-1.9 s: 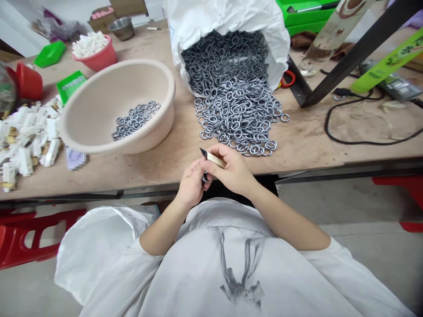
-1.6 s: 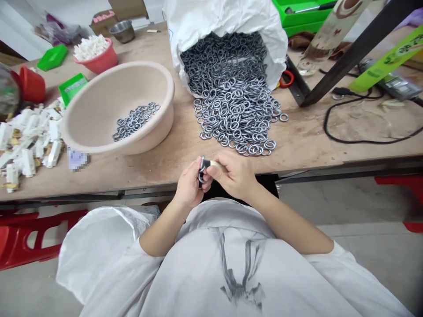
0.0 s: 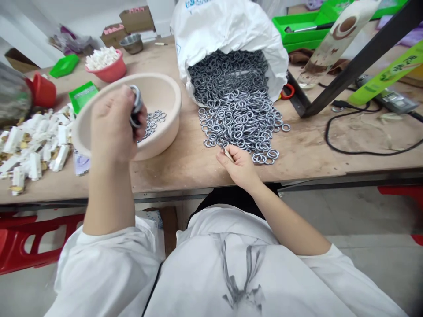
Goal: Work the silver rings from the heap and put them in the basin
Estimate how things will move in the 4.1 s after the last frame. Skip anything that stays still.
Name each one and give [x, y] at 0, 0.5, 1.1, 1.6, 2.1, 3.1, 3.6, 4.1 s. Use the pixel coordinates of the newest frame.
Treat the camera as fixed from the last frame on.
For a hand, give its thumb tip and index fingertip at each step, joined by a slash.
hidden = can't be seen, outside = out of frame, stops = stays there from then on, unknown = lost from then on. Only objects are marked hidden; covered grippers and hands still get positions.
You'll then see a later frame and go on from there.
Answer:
small knife with cream handle: [228, 155] [217, 161] [214, 162] [230, 149] [230, 151] [228, 149] [227, 160] [217, 172]
bunch of silver rings: [135, 107] [202, 169] [203, 171] [130, 104] hidden hidden hidden hidden
bunch of silver rings: hidden hidden hidden hidden hidden [213, 153] [214, 163] [211, 171]
left hand: [136, 91]/[143, 111] [213, 147]/[206, 165] [215, 158]/[205, 172] [138, 110]/[139, 116] [164, 115]/[163, 111] [211, 156]/[210, 157] [215, 159]/[213, 170] [217, 166]/[210, 175]
right hand: [216, 152]/[223, 162] [211, 165]/[217, 169] [212, 160]/[222, 172] [227, 145]/[230, 158] [227, 151]/[231, 161] [219, 150]/[218, 144] [210, 169]/[215, 160] [213, 177]/[223, 183]

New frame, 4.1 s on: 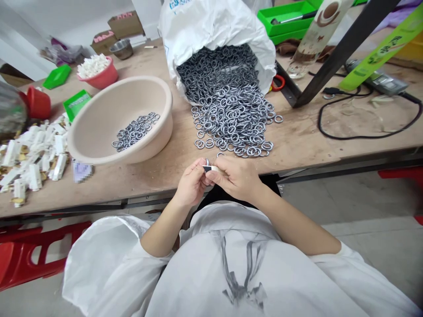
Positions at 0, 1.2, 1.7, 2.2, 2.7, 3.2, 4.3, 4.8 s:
small knife with cream handle: [212, 168] [216, 160] [212, 171] [200, 145] [211, 156] [211, 160] [200, 142] [208, 161]
bunch of silver rings: [206, 167] [206, 173] [205, 173] [186, 172] [193, 176] [202, 180] [188, 178] [199, 173]
left hand: [210, 162]/[206, 172] [208, 160]/[207, 173] [208, 164]/[205, 177] [190, 163]/[193, 162] unknown
right hand: [207, 173]/[219, 179] [207, 160]/[209, 162] [206, 172]/[222, 180] [201, 149]/[202, 146] [200, 159]/[205, 165] [202, 163]/[205, 164] [197, 147]/[203, 144] [201, 161]/[201, 163]

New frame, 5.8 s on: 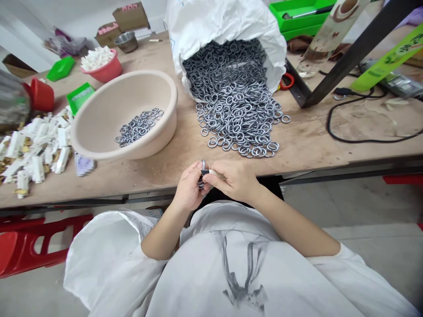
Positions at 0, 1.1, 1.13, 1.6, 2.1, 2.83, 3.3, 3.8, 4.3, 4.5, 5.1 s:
small knife with cream handle: [210, 172] [218, 159] [219, 158] [213, 174] [216, 140] [219, 152] [215, 169] [221, 147] [201, 138] [214, 155] [222, 169]
bunch of silver rings: [202, 174] [204, 174] [205, 173] [203, 177] [199, 178] [210, 174] [206, 176] [205, 180] [185, 172] [200, 171] [210, 180]
left hand: [207, 161]/[206, 170] [207, 160]/[206, 170] [207, 160]/[206, 171] [209, 163]/[205, 175] [205, 169]/[205, 182] [215, 160]/[211, 170] [212, 161]/[207, 175] [211, 170]/[209, 185] [186, 157]/[190, 163] [199, 156]/[203, 163] [217, 170]/[216, 175]
right hand: [204, 176]/[216, 181] [207, 159]/[212, 166] [208, 159]/[213, 166] [205, 177]/[219, 184] [211, 143]/[217, 144] [208, 155]/[213, 166] [210, 172]/[223, 179] [216, 148]/[225, 160] [204, 140]/[204, 142] [204, 156]/[204, 162] [212, 174]/[211, 169]

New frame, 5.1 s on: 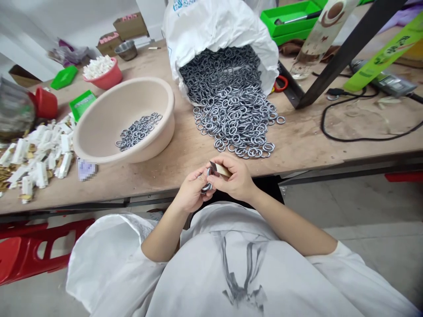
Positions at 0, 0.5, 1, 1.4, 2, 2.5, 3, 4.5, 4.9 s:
small knife with cream handle: [218, 170] [218, 175] [217, 179] [233, 151] [281, 132] [278, 133] [276, 133] [219, 170] [224, 164]
bunch of silver rings: [207, 181] [201, 180] [199, 181] [171, 157] hidden hidden hidden hidden hidden
left hand: [213, 171]/[213, 177] [208, 169]/[209, 175] [206, 173]/[206, 180] [174, 149]/[176, 155] [143, 125]/[131, 137] [233, 112]/[224, 99] [220, 127]/[220, 127] [215, 159]/[210, 174] [207, 155]/[208, 163]
right hand: [209, 175]/[208, 170] [209, 179]/[224, 185] [206, 183]/[225, 189] [231, 148]/[240, 163] [277, 133]/[275, 147] [274, 135]/[271, 148] [273, 136]/[270, 147] [212, 171]/[227, 179] [210, 164]/[218, 163]

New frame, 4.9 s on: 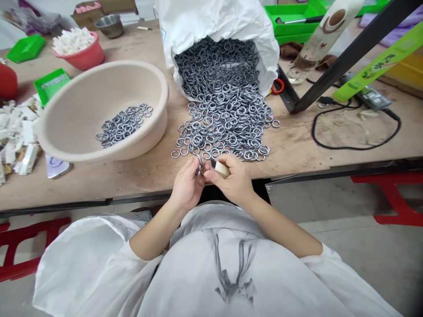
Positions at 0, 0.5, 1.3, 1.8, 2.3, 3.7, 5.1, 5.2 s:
small knife with cream handle: [220, 166] [225, 159] [224, 168] [215, 176] [207, 156] [212, 178] [229, 149] [226, 152]
bunch of silver rings: [199, 165] [197, 169] [213, 169] [210, 172] [189, 172] [203, 174] [191, 166] [193, 165]
left hand: [203, 157]/[203, 165] [198, 153]/[198, 165] [216, 167]/[213, 176] [214, 167]/[206, 180] [194, 165]/[195, 163] [207, 168]/[200, 181] [202, 165]/[196, 162] [205, 167]/[201, 160]
right hand: [206, 167]/[214, 165] [214, 160]/[219, 171] [213, 171]/[207, 168] [212, 178]/[224, 186] [212, 157]/[210, 156] [208, 180]/[221, 188] [220, 148]/[222, 156] [217, 152]/[222, 162]

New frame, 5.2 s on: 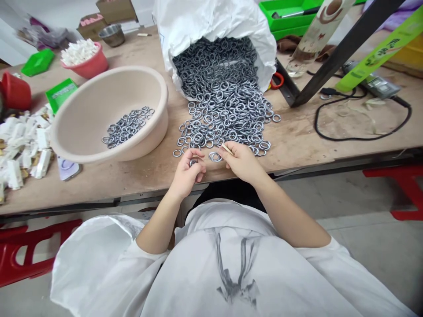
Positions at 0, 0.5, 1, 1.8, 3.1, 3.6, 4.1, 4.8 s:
small knife with cream handle: [227, 149] [219, 159] [214, 169] [220, 163] [214, 171] [215, 148] [177, 155] [206, 164]
bunch of silver rings: [194, 163] [201, 171] [206, 169] [207, 172] [205, 171] [196, 172] [156, 178] [195, 180]
left hand: [206, 164]/[202, 158] [215, 162]/[212, 168] [211, 163]/[203, 173] [213, 164]/[209, 174] [209, 163]/[204, 178] [201, 167]/[201, 180] [156, 164]/[159, 171] [197, 162]/[198, 173]
right hand: [217, 149]/[223, 159] [208, 162]/[211, 163] [214, 174]/[220, 180] [213, 163]/[214, 158] [209, 174]/[223, 181] [210, 151]/[216, 160] [175, 163]/[175, 160] [194, 166]/[197, 162]

